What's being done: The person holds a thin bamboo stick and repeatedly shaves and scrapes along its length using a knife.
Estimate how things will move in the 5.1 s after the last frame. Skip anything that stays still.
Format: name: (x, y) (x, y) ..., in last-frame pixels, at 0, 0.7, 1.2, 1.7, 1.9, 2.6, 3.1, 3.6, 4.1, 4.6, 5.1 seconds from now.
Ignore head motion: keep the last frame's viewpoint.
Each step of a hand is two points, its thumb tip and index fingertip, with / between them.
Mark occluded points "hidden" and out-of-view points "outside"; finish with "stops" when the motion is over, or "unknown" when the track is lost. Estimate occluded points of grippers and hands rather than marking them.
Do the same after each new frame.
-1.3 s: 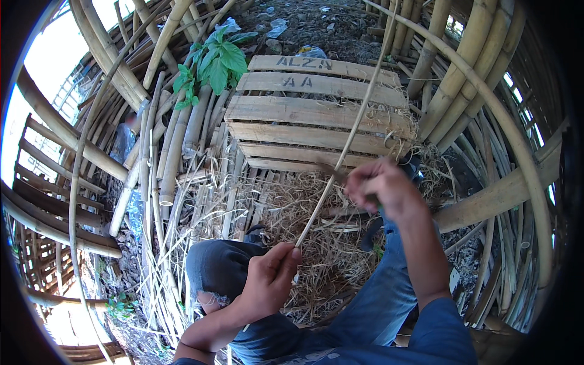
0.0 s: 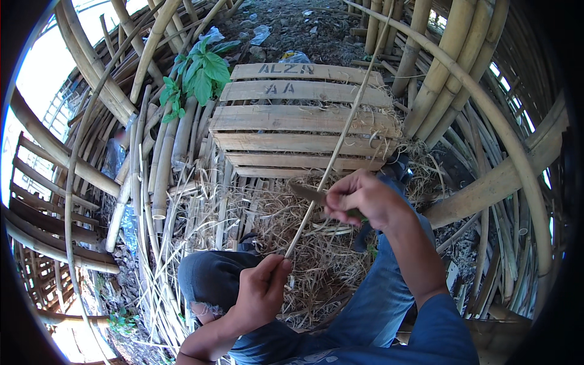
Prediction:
thin bamboo stick: (339, 144) (350, 145) (346, 156) (352, 157) (353, 154) (293, 177) (277, 177) (278, 182) (232, 179) (236, 179) (242, 179)
knife with green handle: (324, 199) (337, 186) (356, 157) (372, 144) (370, 139) (304, 179) (292, 180) (360, 143) (352, 144) (348, 109) (343, 107)
left hand: (288, 264)/(288, 274) (287, 274)/(287, 279) (280, 278)/(281, 285) (277, 279)/(278, 285) (279, 277)/(281, 282) (279, 229)/(296, 243) (267, 231)/(281, 252) (266, 241)/(274, 264) (234, 230)/(251, 249) (232, 230)/(250, 249) (238, 228)/(255, 248)
right hand: (337, 196)/(334, 201) (351, 181)/(350, 184) (361, 160)/(359, 162) (375, 146)/(377, 153) (371, 143)/(371, 152) (302, 194)/(315, 178) (295, 194)/(323, 184) (334, 139)/(359, 151) (346, 147)/(362, 155) (348, 114)/(355, 104) (343, 108)/(353, 96)

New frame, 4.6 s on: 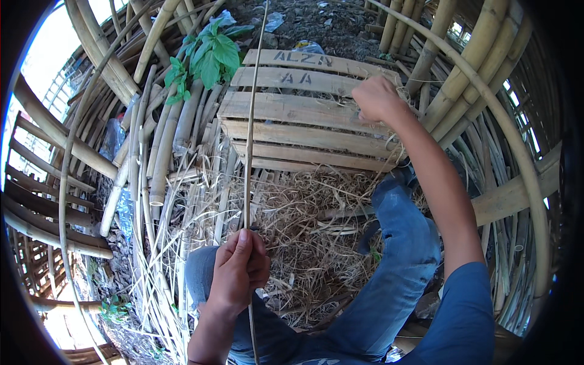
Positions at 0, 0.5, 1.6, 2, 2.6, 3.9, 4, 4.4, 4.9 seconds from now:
thin bamboo stick: (248, 173) (255, 174) (313, 161) (322, 155) (313, 163) (305, 165) (305, 165) (312, 168) (311, 163)
knife with green handle: (367, 108) (361, 105) (313, 190) (321, 170) (321, 167) (328, 150) (307, 185) (330, 144) (331, 136)
left hand: (241, 229)/(259, 250) (248, 228)/(265, 250) (305, 185)/(318, 206) (312, 206)/(321, 222) (307, 213)/(313, 229) unknown
right hand: (365, 113)/(374, 104) (362, 106)/(372, 95) (328, 175)/(339, 187) (339, 165)/(346, 173) (335, 163)/(342, 171) (344, 147)/(349, 157) (335, 157)/(339, 166) (343, 146)/(350, 157) (346, 140)/(350, 152)

